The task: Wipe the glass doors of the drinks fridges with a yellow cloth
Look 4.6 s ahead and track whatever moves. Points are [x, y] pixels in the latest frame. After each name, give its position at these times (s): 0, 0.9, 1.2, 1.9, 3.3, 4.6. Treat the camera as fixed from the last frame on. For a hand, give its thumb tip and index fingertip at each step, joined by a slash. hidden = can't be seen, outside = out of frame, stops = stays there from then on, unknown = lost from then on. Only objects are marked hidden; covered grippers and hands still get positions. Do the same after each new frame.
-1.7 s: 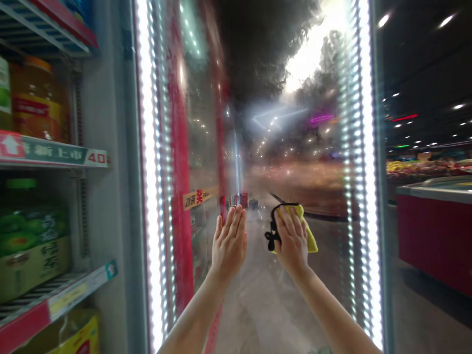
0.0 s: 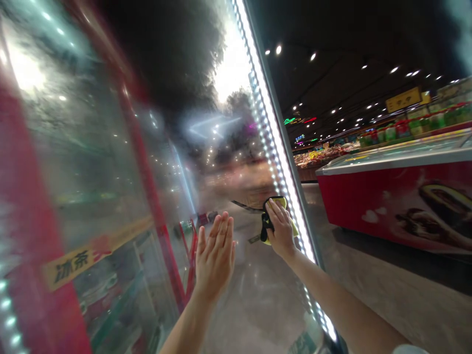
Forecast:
yellow cloth with black trim: [277, 219] [280, 204] [271, 209] [255, 206] [184, 240] [87, 277]
left hand: [231, 240]/[233, 219] [233, 240]/[235, 220] [227, 242]/[229, 222] [199, 253]/[198, 232] [112, 310]/[98, 284] outside
right hand: [270, 219]/[265, 200] [274, 199]/[274, 185] [265, 205]/[262, 189] [250, 216]/[239, 197] [171, 261]/[148, 239] [28, 332]/outside

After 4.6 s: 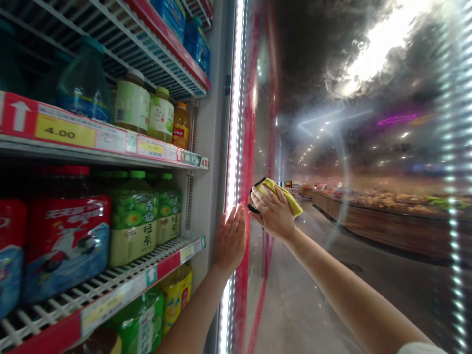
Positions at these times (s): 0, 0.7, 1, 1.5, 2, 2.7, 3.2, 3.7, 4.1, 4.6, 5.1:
yellow cloth with black trim: [275, 200] [262, 202] [263, 201] [261, 191] [309, 192] [332, 195] [372, 190] [422, 190] [436, 191] [447, 205] [443, 202]
left hand: [239, 230]/[246, 210] [232, 226]/[235, 205] [232, 224]/[236, 204] [234, 219]/[239, 198] [256, 212]/[260, 192] [290, 206]/[301, 187] [310, 205]/[327, 187] [333, 206]/[354, 188] [349, 208]/[372, 190] stops
right hand: [256, 210]/[250, 196] [245, 211]/[232, 208] [245, 209]/[232, 203] [244, 202]/[235, 198] [284, 195]/[281, 183] [312, 195]/[307, 180] [353, 190]/[347, 175] [397, 188]/[394, 173] [414, 190]/[414, 175] [431, 196]/[436, 181] [427, 189]/[433, 175]

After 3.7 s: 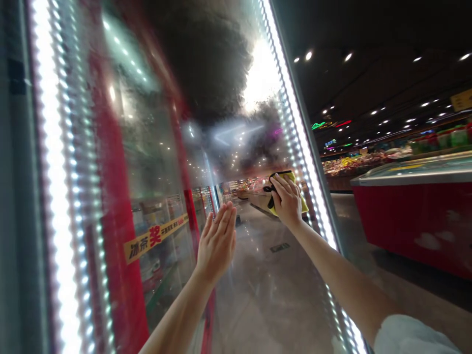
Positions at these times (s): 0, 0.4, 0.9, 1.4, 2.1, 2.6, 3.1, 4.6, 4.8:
yellow cloth with black trim: [286, 194] [294, 191] [303, 198] [301, 197] [277, 185] [257, 200] [235, 206] [148, 222] [138, 234]
left hand: [230, 231]/[236, 211] [245, 226]/[251, 207] [247, 225]/[254, 206] [246, 223]/[253, 205] [231, 221]/[234, 201] [213, 227]/[213, 206] [187, 238]/[187, 216] [84, 293]/[82, 253] [70, 301]/[69, 260]
right hand: [274, 196]/[269, 183] [284, 193]/[282, 181] [294, 194]/[294, 182] [292, 189]/[292, 177] [267, 187]/[265, 175] [244, 202]/[240, 189] [219, 213]/[212, 198] [119, 240]/[93, 235] [103, 254]/[72, 252]

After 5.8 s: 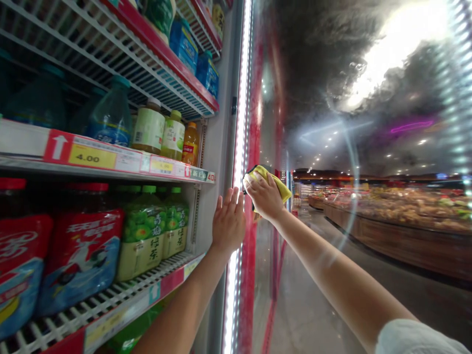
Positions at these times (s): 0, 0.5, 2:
yellow cloth with black trim: [266, 188] [298, 183] [410, 201]
left hand: [241, 213]/[245, 193] [259, 208]/[264, 185] [324, 207]/[338, 186]
right hand: [251, 191]/[243, 182] [280, 186]/[274, 175] [384, 190]/[383, 174]

